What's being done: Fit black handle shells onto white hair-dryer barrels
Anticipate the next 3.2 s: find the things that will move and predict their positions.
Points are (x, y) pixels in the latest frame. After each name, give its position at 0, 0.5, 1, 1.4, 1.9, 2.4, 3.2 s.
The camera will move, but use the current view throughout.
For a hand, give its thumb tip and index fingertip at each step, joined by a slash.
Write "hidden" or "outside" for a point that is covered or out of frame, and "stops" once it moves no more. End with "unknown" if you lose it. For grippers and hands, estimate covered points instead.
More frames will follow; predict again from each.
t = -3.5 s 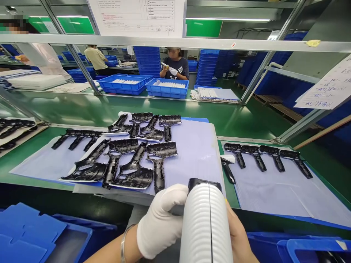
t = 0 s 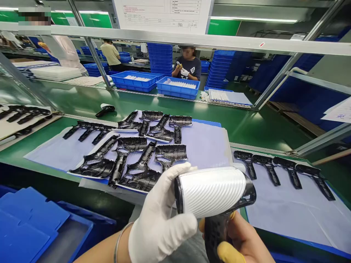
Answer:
white and black dryer shell half: (214, 196) (224, 208) (236, 233) (242, 259) hidden hidden hidden
white and black dryer shell half: (211, 172) (221, 180) (235, 205) (240, 226) (241, 234) (241, 234) (244, 234)
left hand: (197, 222)/(189, 167) (213, 245)/(195, 172) (236, 251)/(202, 180) (235, 262)/(209, 190) outside/(210, 195) outside/(210, 196) outside/(217, 203)
right hand: (223, 242)/(205, 202) (214, 224)/(206, 211) (228, 211)/(214, 188) (224, 201)/(217, 183) (226, 196)/(229, 179) (227, 190)/(231, 177) (245, 191)/(252, 183)

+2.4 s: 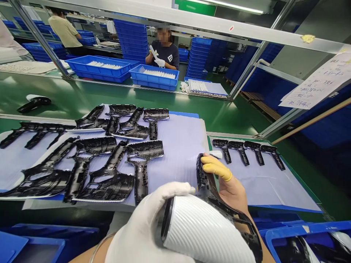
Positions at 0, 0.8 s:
left hand: outside/(183, 192) outside/(188, 200)
right hand: (201, 182)/(204, 169) (217, 179)/(221, 174)

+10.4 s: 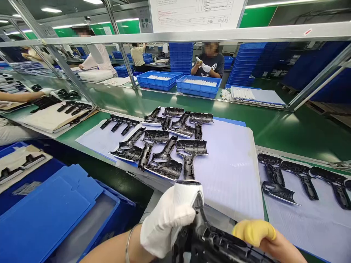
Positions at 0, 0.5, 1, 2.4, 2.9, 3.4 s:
white and black dryer shell half: (203, 230) (219, 187) (229, 183) (259, 226) (257, 212) (255, 199)
white and black dryer shell half: (185, 216) (211, 166) (226, 161) (259, 201) (255, 206) (246, 188)
left hand: (200, 216)/(199, 201) (213, 219)/(201, 164) (221, 212)/(210, 151) (252, 245)/(239, 167) (246, 258)/(235, 175) (234, 203)/(226, 166)

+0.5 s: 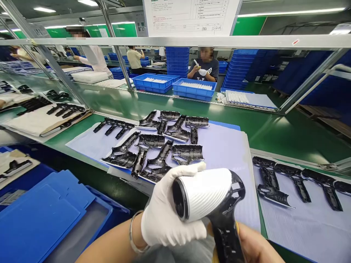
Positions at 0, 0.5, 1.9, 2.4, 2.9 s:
white and black dryer shell half: (214, 199) (224, 192) (255, 239) (253, 224) (251, 210)
white and black dryer shell half: (206, 175) (221, 168) (255, 211) (251, 217) (241, 198)
left hand: (208, 234)/(195, 174) (216, 227)/(204, 160) outside/(233, 176) outside/(230, 185) (229, 215)/(221, 174)

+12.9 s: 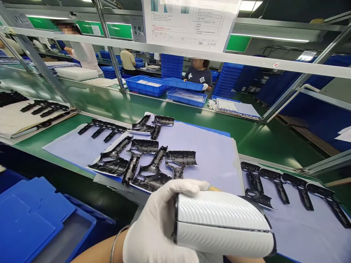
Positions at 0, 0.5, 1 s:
black-lined dryer shell half, long barrel: (222, 210) (222, 219) (228, 238)
black-lined dryer shell half, T-shaped: (224, 240) (222, 254) outside
left hand: outside/(192, 193) (197, 229)/(201, 192) (216, 251)/(204, 197)
right hand: (205, 193)/(198, 187) (215, 200)/(208, 187) (217, 202)/(215, 187)

